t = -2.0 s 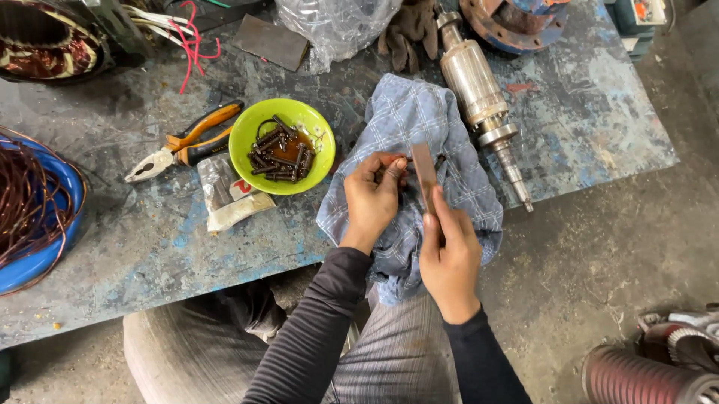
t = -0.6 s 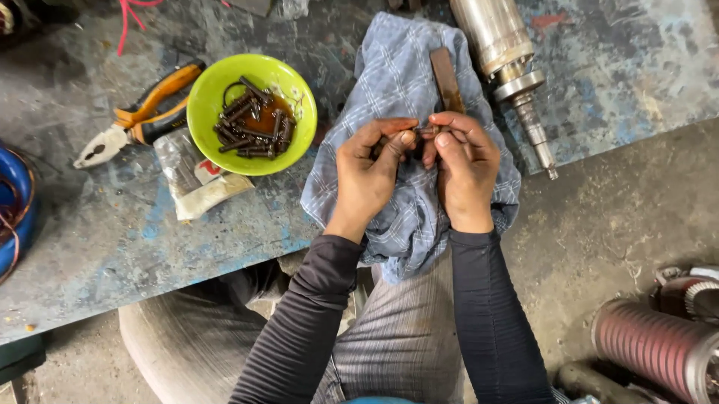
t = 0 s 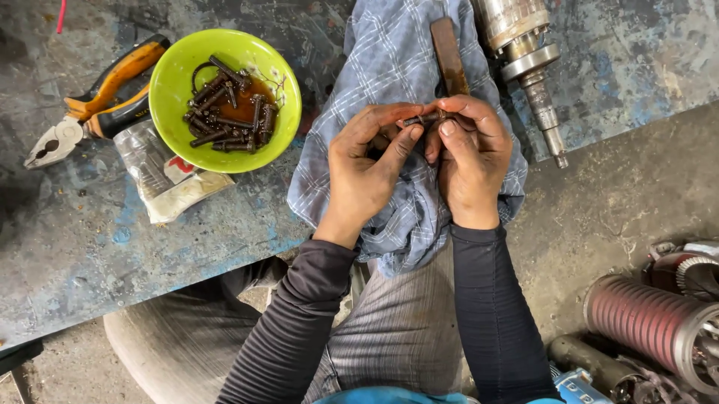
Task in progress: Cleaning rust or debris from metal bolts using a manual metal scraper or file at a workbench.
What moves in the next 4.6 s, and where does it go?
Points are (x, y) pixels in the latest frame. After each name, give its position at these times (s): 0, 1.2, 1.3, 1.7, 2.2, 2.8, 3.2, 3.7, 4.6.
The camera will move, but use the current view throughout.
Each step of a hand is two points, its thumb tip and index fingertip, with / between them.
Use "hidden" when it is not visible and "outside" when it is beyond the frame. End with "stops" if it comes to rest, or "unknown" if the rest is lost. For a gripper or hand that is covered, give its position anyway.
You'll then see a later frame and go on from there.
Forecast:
wooden-handled wire brush: (453, 73) (453, 73) (453, 73) (453, 73) (453, 73) (453, 73) (458, 89) (464, 118) (414, 108)
dark metal bolt: (422, 118) (426, 116) (424, 113) (459, 111) (371, 117) (340, 149) (348, 151) (415, 113) hidden
small metal washer: hidden (405, 116) (399, 112) hidden hidden hidden (431, 115) stops
left hand: (423, 125)/(421, 106) (414, 125)/(408, 105) (407, 120)/(401, 101) (408, 121)/(388, 80) (380, 134)/(387, 140) (331, 163)/(337, 186) (330, 158)/(349, 185) (409, 122)/(409, 126) (399, 124)/(396, 126)
right hand: (445, 122)/(444, 103) (440, 125)/(452, 110) (445, 123)/(456, 110) (470, 128)/(482, 113) (444, 154)/(445, 137) (362, 134)/(361, 130) (459, 104)/(459, 93) (467, 161)/(471, 122) (417, 153)/(411, 116)

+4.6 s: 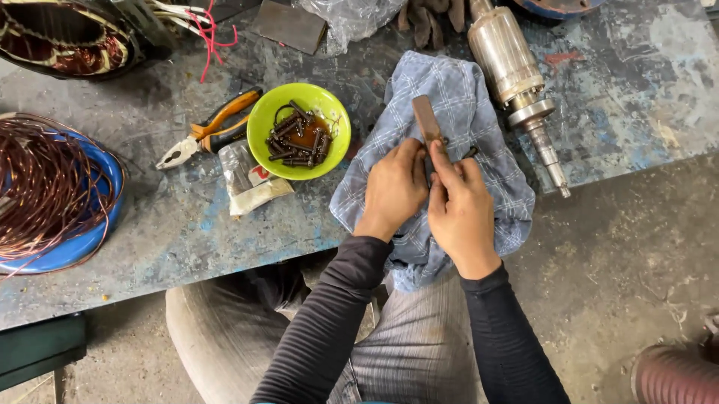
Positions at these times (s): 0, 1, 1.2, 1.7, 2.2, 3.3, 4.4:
wooden-handled wire brush: (434, 140) (436, 164) (433, 125) (489, 119) stops
left hand: (422, 155)/(420, 157) (415, 151)/(423, 153) (427, 160)/(429, 161) (419, 147)/(418, 139) (301, 144)/(300, 141) (289, 140)/(286, 137) (286, 115)/(278, 103)
right hand: (437, 177)/(432, 146) (439, 200)/(438, 173) (438, 162)/(432, 134) (483, 154)/(498, 127) (478, 151)/(491, 127) stops

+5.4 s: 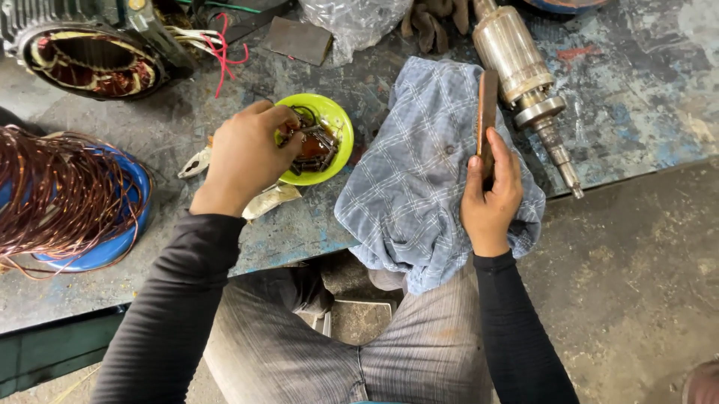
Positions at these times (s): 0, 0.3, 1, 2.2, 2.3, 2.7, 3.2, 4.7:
wooden-handled wire brush: (485, 123) (484, 124) (485, 124) (453, 179) (446, 162) (439, 164) (496, 123) (444, 145)
left hand: (299, 140)/(292, 130) (295, 147)/(289, 139) (278, 158)/(271, 150) (436, 164)/(436, 164) (437, 166)/(435, 166) (425, 158)/(425, 159) (448, 175)/(446, 168) (432, 163)/(439, 161)
right hand: (476, 158)/(487, 133) (476, 157)/(487, 133) (476, 158)/(488, 134) (460, 210)/(454, 187) (450, 192)/(446, 170) (445, 197)/(442, 174) (463, 163)/(492, 133) (439, 179)/(453, 148)

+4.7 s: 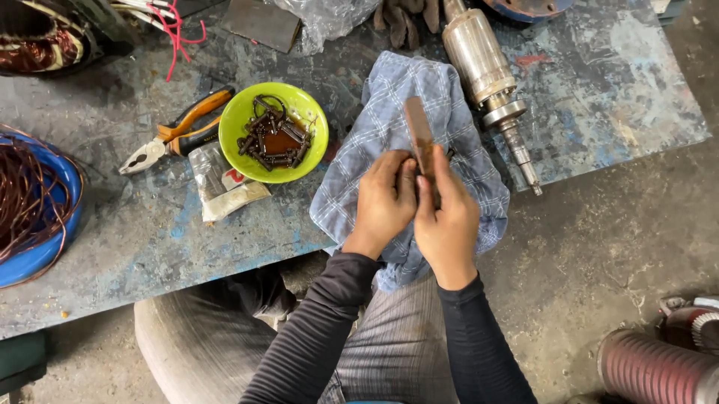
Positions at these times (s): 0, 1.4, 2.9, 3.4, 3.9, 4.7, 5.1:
wooden-handled wire brush: (424, 144) (430, 172) (432, 184) (422, 187) (429, 160) (421, 138) (460, 125)
dark metal bolt: hidden hidden hidden hidden (406, 155) (418, 160) (424, 163)
left hand: (410, 161)/(416, 159) (407, 164)/(410, 156) (410, 159)/(417, 159) (393, 151)/(403, 152) (388, 150)/(404, 156) (399, 154)/(407, 156) (419, 163)/(422, 149)
right hand: (417, 177)/(432, 147) (430, 206)/(437, 173) (434, 221)/(434, 193) (422, 224)/(419, 194) (439, 193)/(439, 164) (420, 172)/(423, 144) (439, 162)/(468, 127)

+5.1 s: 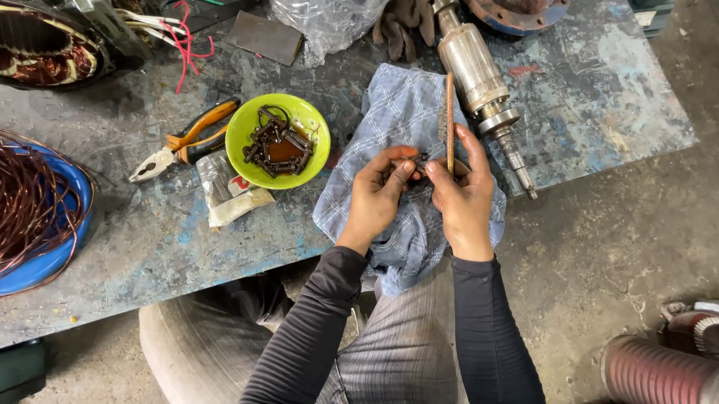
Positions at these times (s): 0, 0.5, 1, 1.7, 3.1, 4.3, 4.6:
wooden-handled wire brush: (451, 127) (434, 132) (408, 147) (403, 132) (393, 144) stops
dark metal bolt: (417, 164) (418, 161) (408, 160) (393, 158) hidden hidden (381, 145)
left hand: (412, 163)/(415, 151) (414, 169)/(416, 163) (394, 153)/(398, 150) (397, 158)/(398, 150) (379, 155)/(383, 141) (380, 155)/(378, 137) (377, 152)/(374, 141)
right hand: (431, 163)/(458, 129) (428, 170)/(446, 143) (414, 184)/(417, 156) (405, 164)/(409, 137) (397, 182)/(396, 155) stops

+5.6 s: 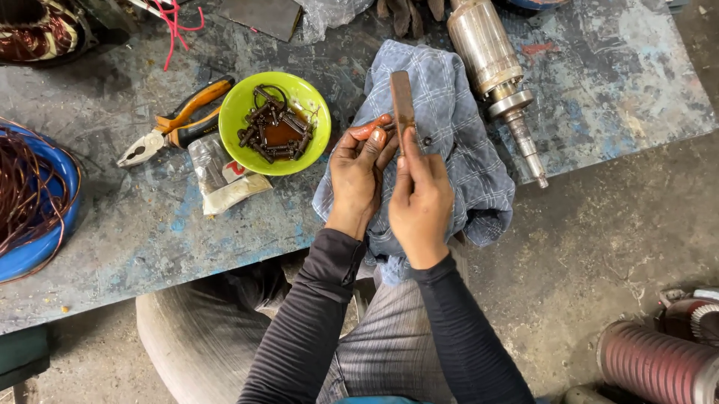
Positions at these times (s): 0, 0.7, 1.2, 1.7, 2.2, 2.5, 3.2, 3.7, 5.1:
wooden-handled wire brush: (404, 120) (389, 121) (423, 109) (453, 81) (399, 122) (397, 122) (403, 128) (424, 112) (408, 123)
dark metal bolt: (388, 127) (390, 129) (391, 131) (415, 142) hidden hidden hidden (407, 126) hidden
left hand: (380, 129)/(377, 129) (374, 133)/(369, 134) (373, 128)/(375, 133) (403, 142)/(404, 140) (386, 135)/(383, 141) (382, 133)/(379, 141) (387, 135)/(383, 142) (396, 132)/(391, 140) (392, 131)/(389, 136)
right hand: (407, 160)/(409, 131) (390, 165)/(390, 137) (422, 149)/(430, 118) (434, 133)/(465, 97) (404, 163)/(404, 136) (403, 167)/(403, 141) (406, 170)/(407, 144) (432, 147)/(428, 123) (410, 163)/(411, 137)

